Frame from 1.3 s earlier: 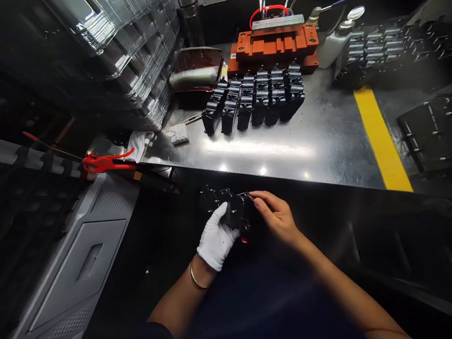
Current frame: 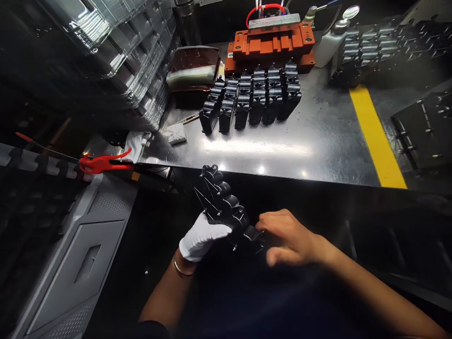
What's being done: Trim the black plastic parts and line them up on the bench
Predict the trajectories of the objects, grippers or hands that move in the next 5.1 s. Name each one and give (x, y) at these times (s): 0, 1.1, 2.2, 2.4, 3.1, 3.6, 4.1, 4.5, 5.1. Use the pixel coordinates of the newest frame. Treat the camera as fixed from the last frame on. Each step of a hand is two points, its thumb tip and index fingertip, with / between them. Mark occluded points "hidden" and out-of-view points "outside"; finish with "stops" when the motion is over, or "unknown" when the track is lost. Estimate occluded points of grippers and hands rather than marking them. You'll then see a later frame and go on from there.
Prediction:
black plastic housing: (226, 209) (241, 236) (221, 215) (223, 215) (225, 216) (226, 216) (229, 217) (233, 218) (225, 208)
slim trimming knife: hidden (292, 207) (261, 214) (270, 216) (267, 216) (273, 213) (283, 196) (279, 197) (263, 204)
right hand: (268, 253)/(265, 244) (273, 224)/(265, 192) (253, 223)/(252, 219) (249, 244)/(262, 233) (249, 239)/(264, 227) (251, 230)/(265, 228) (254, 209)/(261, 209) (257, 214)/(271, 219) (255, 200)/(246, 206)

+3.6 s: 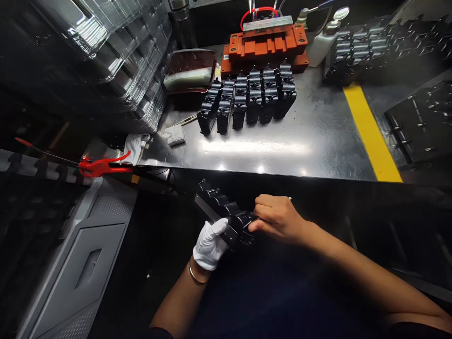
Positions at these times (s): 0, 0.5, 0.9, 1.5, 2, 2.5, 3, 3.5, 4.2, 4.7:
black plastic housing: (226, 215) (229, 216) (233, 217) (225, 207) (231, 208) (225, 209) (224, 210) (226, 210) (228, 210) (220, 207)
slim trimming knife: (272, 209) (281, 192) (278, 194) (261, 201) (263, 202) (265, 209) (265, 208) (266, 209) (267, 207) (267, 214)
left hand: (228, 218)/(232, 214) (226, 214)/(226, 208) (228, 213)/(232, 209) (217, 208)/(217, 197) (227, 209)/(227, 201) (225, 210)/(230, 207) (230, 210)/(234, 209) unknown
right hand: (251, 227)/(265, 224) (253, 206)/(260, 207) (257, 211)/(270, 216) (254, 197)/(245, 204) (259, 195)/(253, 204) (258, 209)/(249, 209) (256, 207)/(249, 209) (261, 207)/(252, 210) (258, 199)/(252, 203) (258, 211)/(253, 220)

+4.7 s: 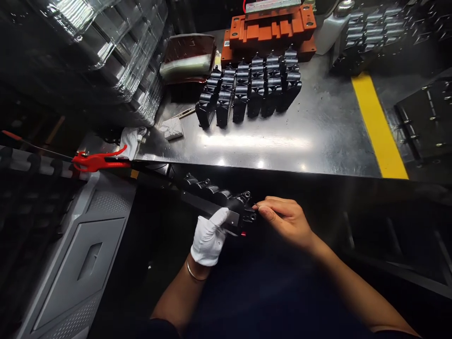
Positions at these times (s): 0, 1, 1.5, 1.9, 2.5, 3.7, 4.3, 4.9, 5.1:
black plastic housing: (219, 203) (218, 205) (210, 205) (225, 208) (231, 209) (239, 228) (242, 239) (240, 234) (240, 234)
slim trimming knife: (267, 211) (273, 193) (280, 210) (293, 202) (285, 202) (260, 206) (260, 214) (263, 217) (263, 217)
left hand: (226, 206)/(226, 194) (229, 206)/(233, 210) (229, 209)/(229, 201) (234, 212)/(238, 206) (235, 210)/(241, 208) (238, 210)/(234, 217) (248, 223)/(243, 229) (242, 217)/(237, 221) (243, 217)/(237, 221)
right hand: (258, 208)/(252, 217) (261, 193)/(259, 185) (253, 207)/(256, 215) (258, 239)/(267, 217) (255, 231)/(272, 223) (254, 204)/(245, 207) (250, 215)/(249, 218) (255, 217)/(257, 228) (257, 218)/(259, 229)

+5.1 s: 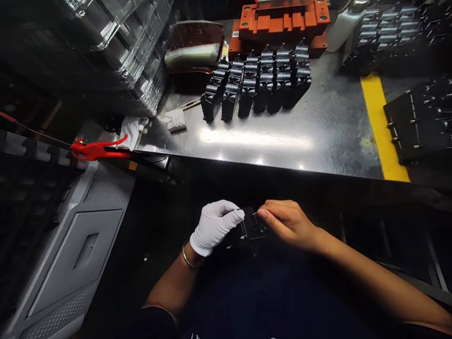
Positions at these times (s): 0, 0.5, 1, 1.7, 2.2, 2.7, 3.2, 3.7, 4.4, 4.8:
black plastic housing: (242, 229) (243, 229) (243, 228) (243, 229) (242, 224) (243, 220) (238, 219) (239, 217) (244, 222) (243, 197)
slim trimming knife: (267, 213) (274, 218) (273, 217) (281, 218) (275, 214) (273, 220) (285, 205) (272, 208) (278, 212) hidden
left hand: (247, 212)/(239, 216) (246, 212)/(240, 217) (247, 212)/(241, 217) (248, 212)/(241, 217) (242, 199)/(238, 209) (239, 192)/(233, 209) (233, 187)/(233, 206) (233, 189)/(232, 207) (236, 196)/(233, 205) unknown
right hand: (260, 213)/(262, 224) (267, 217)/(271, 233) (262, 221)/(278, 236) (258, 244)/(275, 237) (257, 229)/(268, 222) (266, 226)/(271, 234) (261, 203)/(261, 207) (264, 210)/(258, 218) (260, 246)/(271, 234) (253, 216)/(253, 196)

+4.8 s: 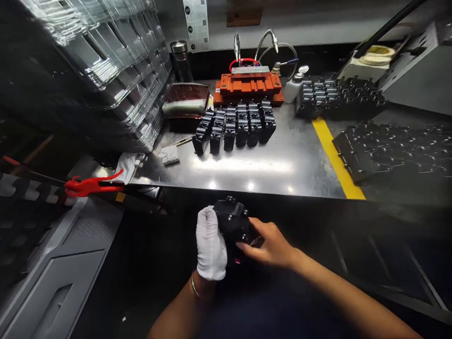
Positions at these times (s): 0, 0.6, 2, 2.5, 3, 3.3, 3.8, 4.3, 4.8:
black plastic housing: (233, 224) (282, 120) stops
black plastic housing: (349, 156) (349, 156) (230, 209) (234, 208) (238, 212) stops
slim trimming knife: hidden hidden (289, 209) (284, 206) (277, 187) (274, 183) (276, 184) (276, 192) (280, 196)
right hand: (243, 242)/(242, 222) (281, 115)/(286, 115) (285, 176)/(288, 193) (287, 174)/(277, 185) (251, 180)/(254, 185) (247, 178)/(252, 183) (249, 180)/(254, 185) (252, 192)/(255, 197) (251, 196)/(257, 201)

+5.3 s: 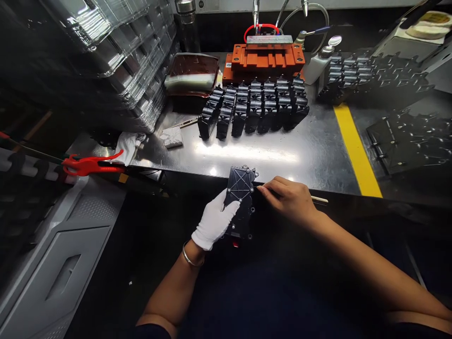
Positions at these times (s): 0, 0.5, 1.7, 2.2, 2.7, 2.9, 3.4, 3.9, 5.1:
black plastic housing: (240, 203) (241, 203) (205, 212) (204, 217) (204, 222) (207, 208) (186, 202) hidden (206, 212)
slim trimming knife: (291, 193) (289, 201) (253, 240) (234, 233) (251, 212) (256, 215) (234, 220) (235, 219) (242, 238)
left hand: (240, 201)/(242, 192) (241, 201)/(243, 193) (216, 221)/(212, 211) unknown
right hand: (261, 187)/(264, 193) (262, 192)/(262, 197) (247, 225)/(240, 227) (228, 234)/(220, 228) (238, 211)/(235, 201) (235, 222)/(232, 204) (231, 216)/(228, 213) (232, 217)/(230, 217) (235, 242)/(229, 236)

